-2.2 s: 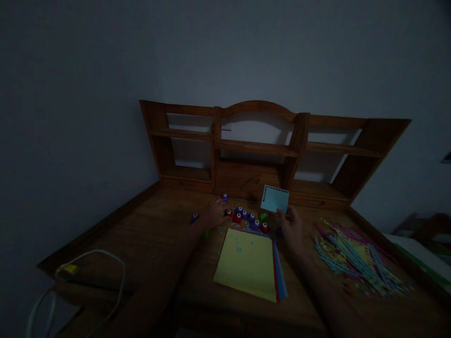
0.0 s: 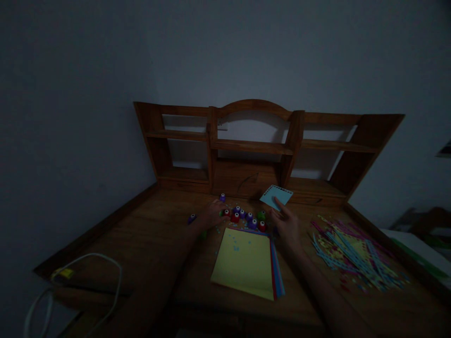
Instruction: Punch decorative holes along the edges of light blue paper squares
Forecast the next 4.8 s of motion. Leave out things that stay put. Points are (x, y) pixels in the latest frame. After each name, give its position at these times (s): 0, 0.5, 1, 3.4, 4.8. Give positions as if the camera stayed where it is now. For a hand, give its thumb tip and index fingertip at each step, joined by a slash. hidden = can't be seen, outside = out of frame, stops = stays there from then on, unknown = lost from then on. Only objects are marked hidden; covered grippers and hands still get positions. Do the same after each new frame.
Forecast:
light blue paper square: (276, 197) (274, 197) (273, 197) (258, 205) (261, 203)
purple craft punch: (192, 219) (192, 219) (192, 219) (192, 219) (201, 202)
right hand: (272, 211)/(277, 198) (270, 214)/(274, 199) (270, 213)/(274, 198) (267, 216)/(278, 195) (269, 212)/(267, 211)

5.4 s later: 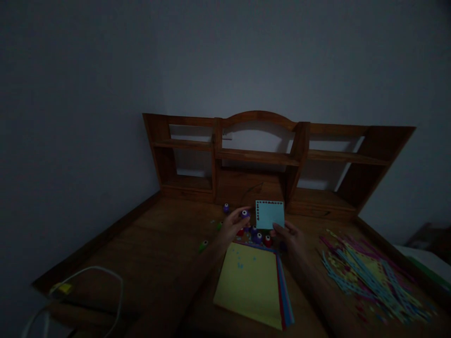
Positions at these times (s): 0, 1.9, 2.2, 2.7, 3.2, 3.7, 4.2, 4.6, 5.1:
light blue paper square: (270, 214) (276, 213) (277, 213) (287, 209) (282, 211) (282, 209) (279, 213) stops
red craft punch: (268, 240) hidden (273, 242) (258, 220) (252, 224) (257, 222) stops
left hand: (248, 218)/(248, 208) (271, 248)/(278, 246) (274, 248)/(282, 238) (259, 217)/(261, 216) (252, 213)/(258, 217) (266, 231)/(263, 217) stops
right hand: (277, 225)/(274, 223) (283, 222)/(282, 220) (283, 221)/(283, 221) (288, 221)/(288, 220) (284, 222)/(284, 221) (285, 222)/(285, 218) (283, 222)/(283, 218) stops

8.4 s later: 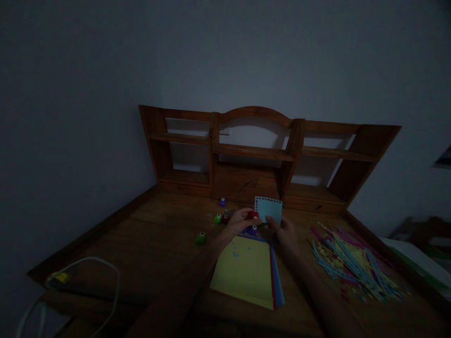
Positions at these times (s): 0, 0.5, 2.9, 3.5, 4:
red craft punch: (253, 216) (253, 217) (246, 207) stops
left hand: (262, 222)/(259, 213) (263, 223)/(260, 216) (251, 215)/(249, 204) stops

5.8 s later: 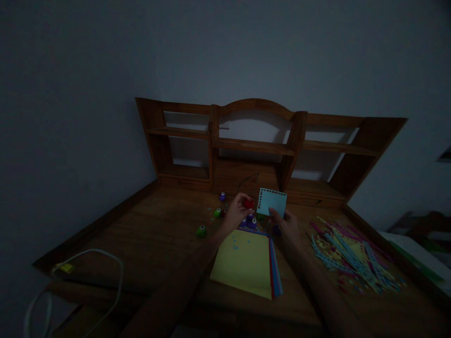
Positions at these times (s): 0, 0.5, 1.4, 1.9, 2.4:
light blue paper square: (272, 202) (277, 200) stops
red craft punch: (249, 204) (253, 205) (261, 226) stops
left hand: (256, 212)/(250, 201) (260, 213)/(254, 201) (264, 232)/(266, 224) (265, 229)/(267, 224) (255, 211)/(256, 210)

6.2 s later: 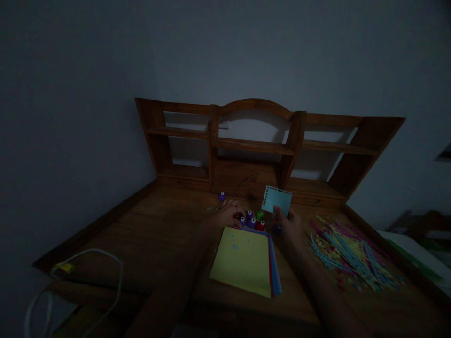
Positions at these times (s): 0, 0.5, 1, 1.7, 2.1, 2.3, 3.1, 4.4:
light blue paper square: (276, 200) (275, 201) (274, 201) (273, 201) (272, 201) (271, 201) (272, 202) (267, 204)
purple craft punch: (242, 221) (243, 201) (248, 206) (244, 200) (250, 209) stops
left hand: (242, 227)/(245, 218) (247, 203)/(245, 199) (252, 210)/(251, 202) (247, 200)/(249, 193) (255, 218)/(254, 205) stops

